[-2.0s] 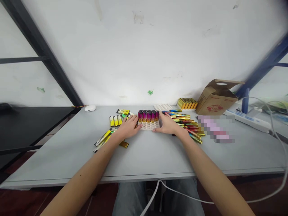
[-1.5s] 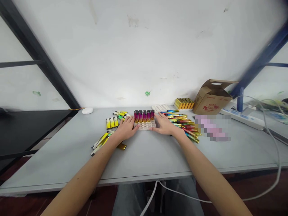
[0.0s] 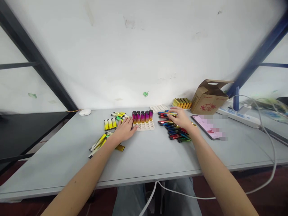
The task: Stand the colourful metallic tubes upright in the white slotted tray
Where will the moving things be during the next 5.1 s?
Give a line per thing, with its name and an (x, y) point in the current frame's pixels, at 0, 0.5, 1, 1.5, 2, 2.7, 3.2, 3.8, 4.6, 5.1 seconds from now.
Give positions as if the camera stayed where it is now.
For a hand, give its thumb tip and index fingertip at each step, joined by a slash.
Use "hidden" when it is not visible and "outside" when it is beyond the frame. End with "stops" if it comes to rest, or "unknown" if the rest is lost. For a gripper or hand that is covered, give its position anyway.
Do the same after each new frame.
blue and gold metallic tube: hidden (174, 114) (172, 115) (179, 101) (178, 106) (180, 105) (171, 113) stops
right hand: (168, 115)/(167, 114) (172, 117)/(170, 115) (170, 117)/(168, 116) (180, 102)/(178, 105) (177, 103)/(175, 107) (178, 103)/(176, 104) (169, 113)/(168, 110) (177, 114)/(175, 112) (179, 115)/(177, 115) (178, 111)/(177, 114)

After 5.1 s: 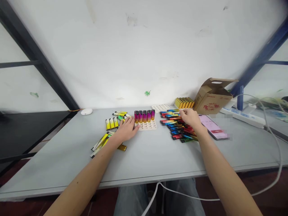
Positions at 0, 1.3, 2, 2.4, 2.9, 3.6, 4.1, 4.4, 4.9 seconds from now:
blue and gold metallic tube: hidden hidden hidden hidden (172, 116) (174, 115) (176, 111) (171, 112) (177, 109)
right hand: (180, 111)/(179, 114) (183, 115)/(182, 114) (184, 115)/(181, 114) (181, 116)/(181, 116) (171, 118)/(168, 114) (172, 115)/(172, 114) (176, 104)/(176, 107) (173, 105)/(171, 108) (180, 100)/(176, 106)

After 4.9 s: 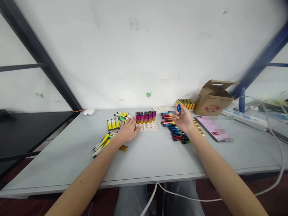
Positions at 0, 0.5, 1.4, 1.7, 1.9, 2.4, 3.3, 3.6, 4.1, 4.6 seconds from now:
blue and gold metallic tube: (178, 110) (176, 114) (158, 109) (155, 118) (152, 116) (157, 117) stops
blue and gold metallic tube: hidden hidden hidden hidden hidden hidden (168, 116) (168, 116) (170, 107) (167, 111)
left hand: (140, 126)/(137, 122) (140, 126)/(137, 121) (140, 126)/(138, 121) (140, 126)/(138, 121) (140, 126)/(138, 121) (144, 132)/(138, 120) stops
right hand: (181, 101)/(177, 108) (178, 105)/(178, 113) (156, 109)/(154, 109) (156, 115)/(155, 112) (156, 116)/(155, 113) (164, 111)/(160, 108) (168, 114)/(166, 115) (168, 115)/(166, 114) (170, 107)/(167, 107) (162, 111)/(163, 111)

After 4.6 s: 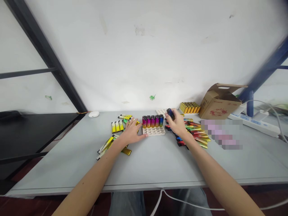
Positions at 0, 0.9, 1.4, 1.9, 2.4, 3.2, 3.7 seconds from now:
blue and gold metallic tube: (171, 114) (169, 119) (163, 121) (151, 126) (148, 126) stops
right hand: (167, 114)/(167, 114) (168, 112)/(170, 122) (162, 114)/(159, 119) (152, 125)/(148, 122) (151, 125)/(147, 120) (175, 121)/(171, 119) (171, 127)/(172, 128)

